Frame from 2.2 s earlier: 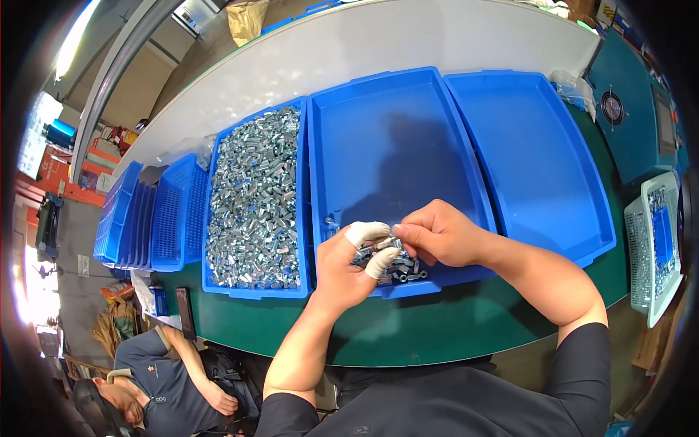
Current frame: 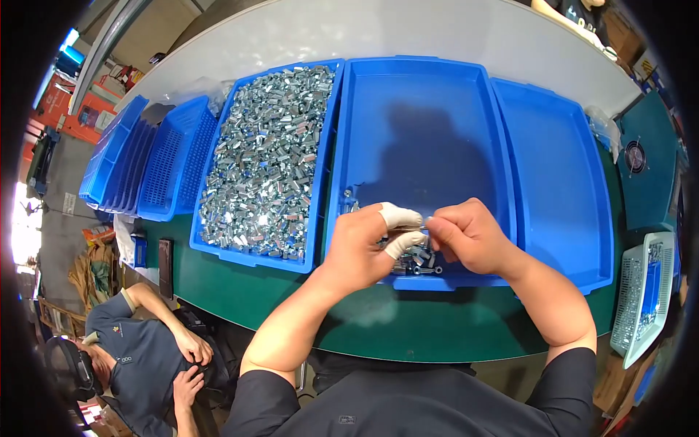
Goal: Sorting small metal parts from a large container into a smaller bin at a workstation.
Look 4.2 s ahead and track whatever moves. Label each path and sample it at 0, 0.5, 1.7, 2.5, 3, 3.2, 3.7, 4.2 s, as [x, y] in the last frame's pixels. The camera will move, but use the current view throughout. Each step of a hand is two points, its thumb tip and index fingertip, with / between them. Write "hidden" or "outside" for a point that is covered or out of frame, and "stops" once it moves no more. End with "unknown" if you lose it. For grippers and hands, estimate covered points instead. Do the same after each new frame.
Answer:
thin metal gauge pin: [425, 225] [415, 199] [403, 208] [409, 235] [417, 199] [410, 209] [407, 214] [420, 232]
silver coupling nut: hidden hidden [379, 206] [400, 239] hidden hidden hidden hidden
silver coupling nut: hidden hidden hidden hidden hidden hidden [368, 206] [411, 232]
left hand: [414, 229]/[410, 216] [351, 205]/[354, 186] [378, 213]/[385, 200] [399, 244]/[396, 237] [323, 180]/[315, 163] [362, 212]/[366, 191] [369, 218]/[376, 196] [401, 232]/[400, 225]
right hand: [431, 213]/[445, 246] [436, 195]/[443, 225] [424, 208]/[433, 225] [416, 235]/[429, 253] [438, 199]/[446, 227] [434, 205]/[442, 230] [431, 210]/[438, 233] [422, 231]/[433, 237]

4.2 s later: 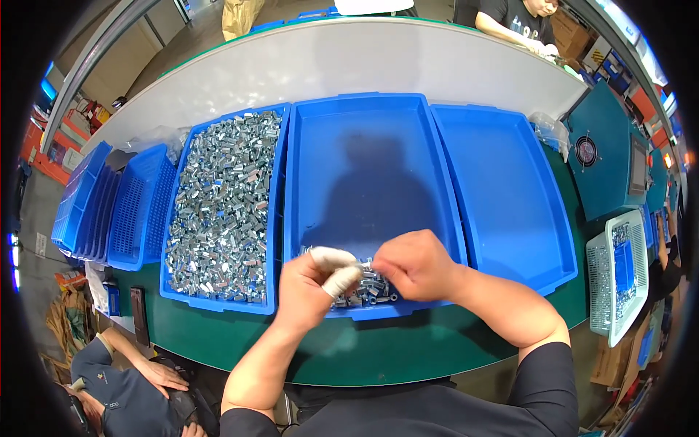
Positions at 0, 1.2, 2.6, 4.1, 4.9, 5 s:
thin metal gauge pin: [369, 265] [361, 249] [346, 254] [359, 263] [347, 236] [348, 235]
silver coupling nut: hidden hidden [320, 257] [354, 265] hidden hidden
left hand: [352, 268]/[350, 262] [338, 269]/[343, 254] [320, 255]/[313, 247] [353, 270]/[353, 267] [254, 246]/[250, 236] [271, 248]/[269, 233]
right hand: [371, 265]/[383, 268] [383, 244]/[391, 260] [364, 252]/[379, 263] [359, 258]/[382, 284] [369, 230]/[382, 258] [371, 228]/[382, 257]

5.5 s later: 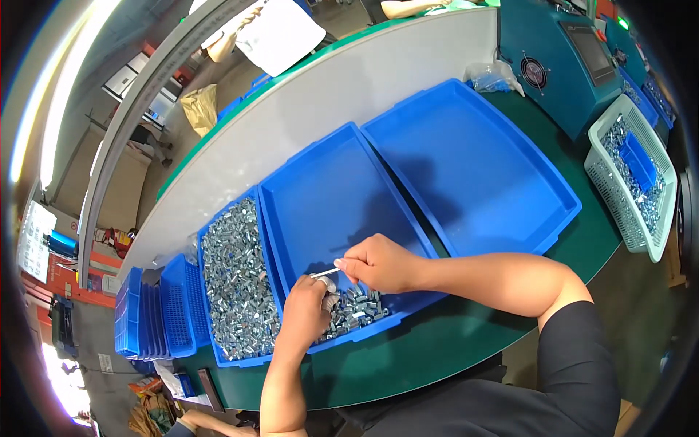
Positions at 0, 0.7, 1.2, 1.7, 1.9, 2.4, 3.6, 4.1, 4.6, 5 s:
thin metal gauge pin: [324, 273] [326, 279] [334, 291] [345, 297] [343, 302] [341, 284] [356, 294] [370, 270] [358, 267] [341, 280]
silver coupling nut: hidden [308, 282] [323, 294] [340, 298] [339, 303] [311, 302] [349, 298] [343, 288] hidden hidden
left hand: [329, 297]/[329, 288] [308, 284]/[303, 276] [321, 294]/[317, 291] [337, 300]/[331, 299] [340, 304]/[334, 303] [310, 300]/[308, 298] [359, 300]/[346, 304] [341, 290]/[331, 297] [262, 289]/[257, 279] [229, 313]/[228, 307]
right hand: [337, 261]/[360, 278] [343, 277]/[360, 285] [344, 290]/[361, 288] [346, 298]/[363, 298] [344, 299]/[363, 306] [353, 279]/[370, 288] [355, 290]/[375, 300] [370, 263]/[394, 277] [363, 259]/[387, 272] [351, 271]/[371, 282]

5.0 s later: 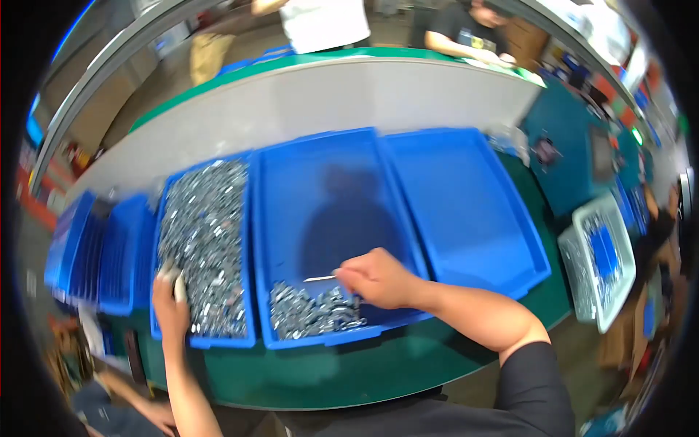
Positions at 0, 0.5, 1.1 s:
thin metal gauge pin: [321, 279] [323, 223] [312, 243]
left hand: [175, 279]/[175, 271] [327, 304]/[337, 281] [318, 324]/[320, 316]
right hand: [336, 272]/[350, 289] [341, 229]/[343, 248] [330, 244]/[334, 258]

